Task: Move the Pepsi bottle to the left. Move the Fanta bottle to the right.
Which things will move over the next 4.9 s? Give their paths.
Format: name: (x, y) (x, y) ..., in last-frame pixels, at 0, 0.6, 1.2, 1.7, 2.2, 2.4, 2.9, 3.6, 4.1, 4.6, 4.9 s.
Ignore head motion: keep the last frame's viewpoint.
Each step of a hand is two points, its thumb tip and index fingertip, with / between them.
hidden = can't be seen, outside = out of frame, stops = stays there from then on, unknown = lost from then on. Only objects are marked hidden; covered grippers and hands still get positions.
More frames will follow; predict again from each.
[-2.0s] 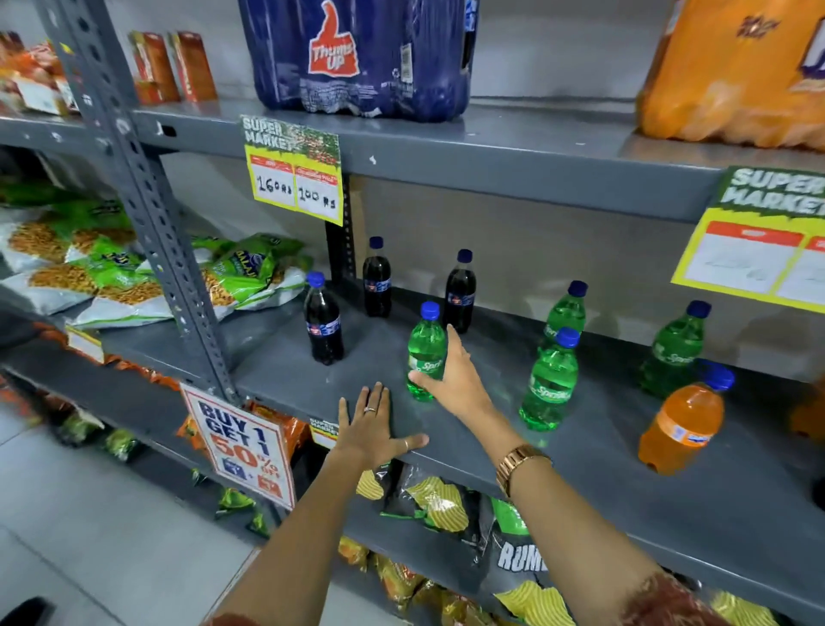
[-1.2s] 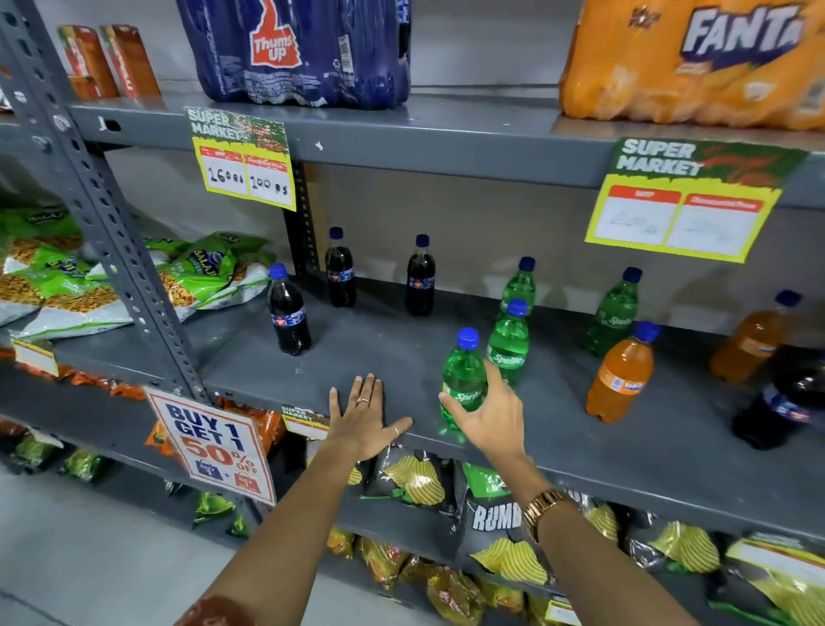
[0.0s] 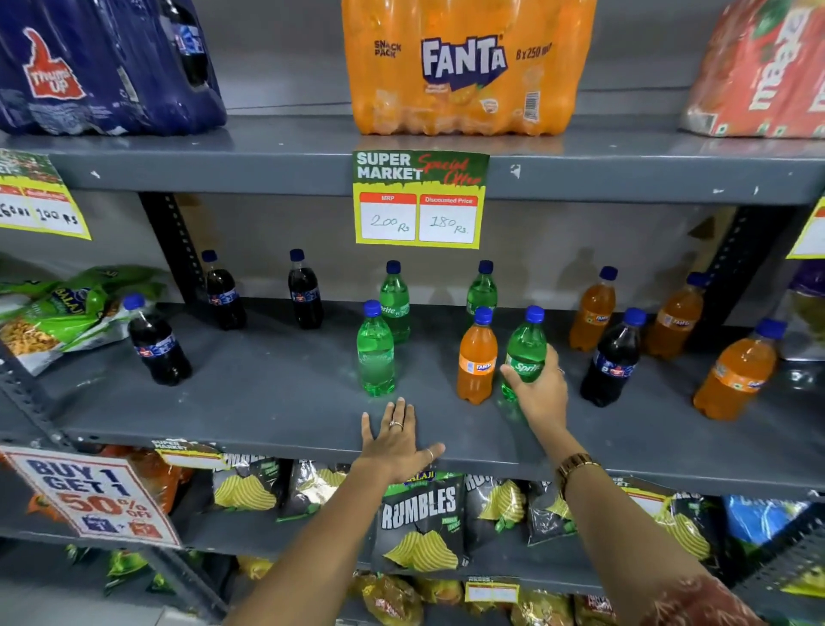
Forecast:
dark cola bottle with blue cap: (614, 360) (618, 351) (542, 382) (422, 378) (310, 365) (298, 352) (278, 340) stops
orange Fanta bottle: (477, 358) (477, 358) (477, 358) (477, 358) (477, 358) (477, 358) (477, 358) (477, 358) (476, 344) (550, 388) (609, 375)
left hand: (441, 443)/(409, 400) (454, 443)/(417, 396) (430, 446)/(390, 403) (335, 438)/(296, 400) (285, 432)/(247, 394) (286, 433)/(247, 394) (285, 433)/(245, 393) (303, 430)/(272, 400) (377, 436)/(351, 400) (462, 443)/(442, 405) (492, 446)/(469, 400)
right hand: (501, 367)/(533, 346) (587, 365)/(642, 351) (509, 398)/(547, 381) (401, 398)/(432, 373) (300, 386)/(327, 357) (293, 370)/(317, 343) (274, 361)/(298, 329) (424, 357)/(433, 340) (461, 359)/(495, 321) (531, 389)/(572, 363) (593, 382)/(637, 351)

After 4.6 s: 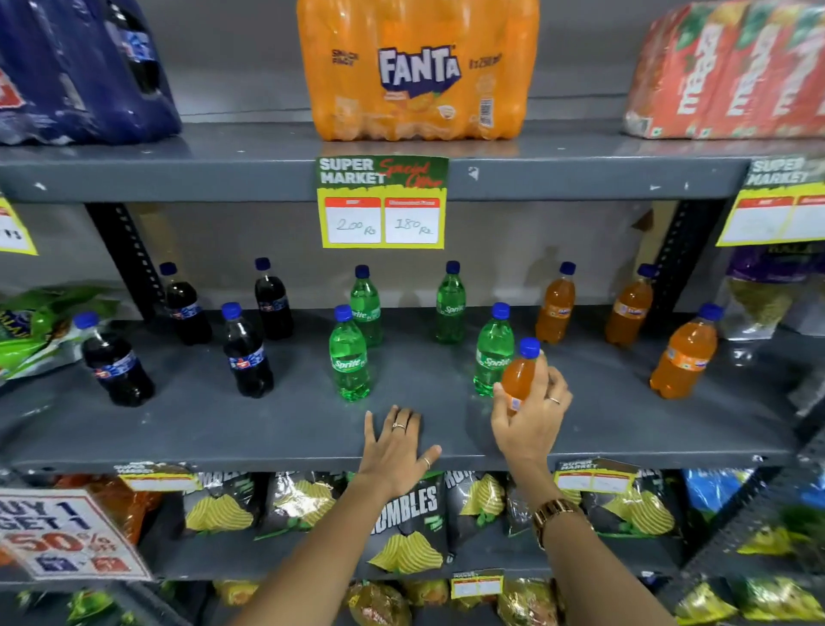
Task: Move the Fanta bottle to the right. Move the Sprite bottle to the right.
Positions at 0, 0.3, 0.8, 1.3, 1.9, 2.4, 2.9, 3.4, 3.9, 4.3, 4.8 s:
green Sprite bottle: (494, 351) (494, 351) (494, 351) (494, 351) (459, 358) stops
orange Fanta bottle: (520, 379) (574, 364) (584, 344) (583, 348) (583, 348) (583, 348) (589, 348) (591, 355) stops
left hand: (439, 440)/(418, 405) (469, 440)/(444, 398) (471, 442)/(443, 399) (468, 447)/(440, 402) (423, 456)/(399, 408) (458, 448)/(429, 400) (469, 445)/(438, 398) (470, 445)/(440, 399) (467, 444)/(432, 398) (436, 442)/(395, 398) (437, 442)/(397, 399)
right hand: (502, 382)/(538, 354) (559, 371)/(597, 339) (571, 347)/(606, 317) (504, 356)/(526, 328) (448, 390)/(461, 362) (550, 388)/(575, 378) (562, 378)/(595, 366) (559, 380)/(601, 373) (541, 385)/(569, 377) (447, 398)/(465, 369) (447, 392)/(467, 378)

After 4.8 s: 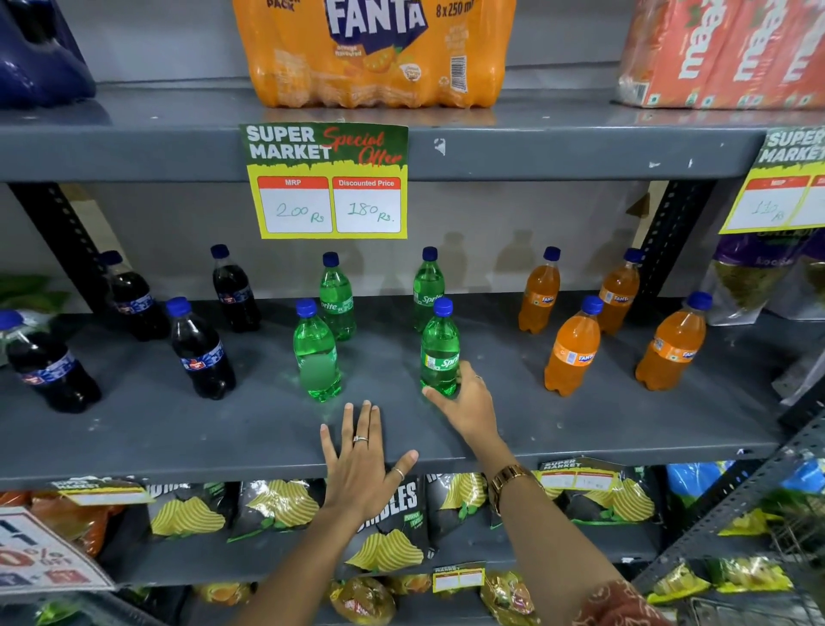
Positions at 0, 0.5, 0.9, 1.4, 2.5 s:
left hand: (412, 445)/(369, 398) (397, 445)/(355, 399) (297, 449)/(245, 413) (233, 459)/(165, 416) (233, 458)/(166, 413)
right hand: (423, 389)/(445, 374) (441, 406)/(461, 395) (361, 423)/(359, 416) (225, 419)/(256, 377) (217, 420)/(244, 377)

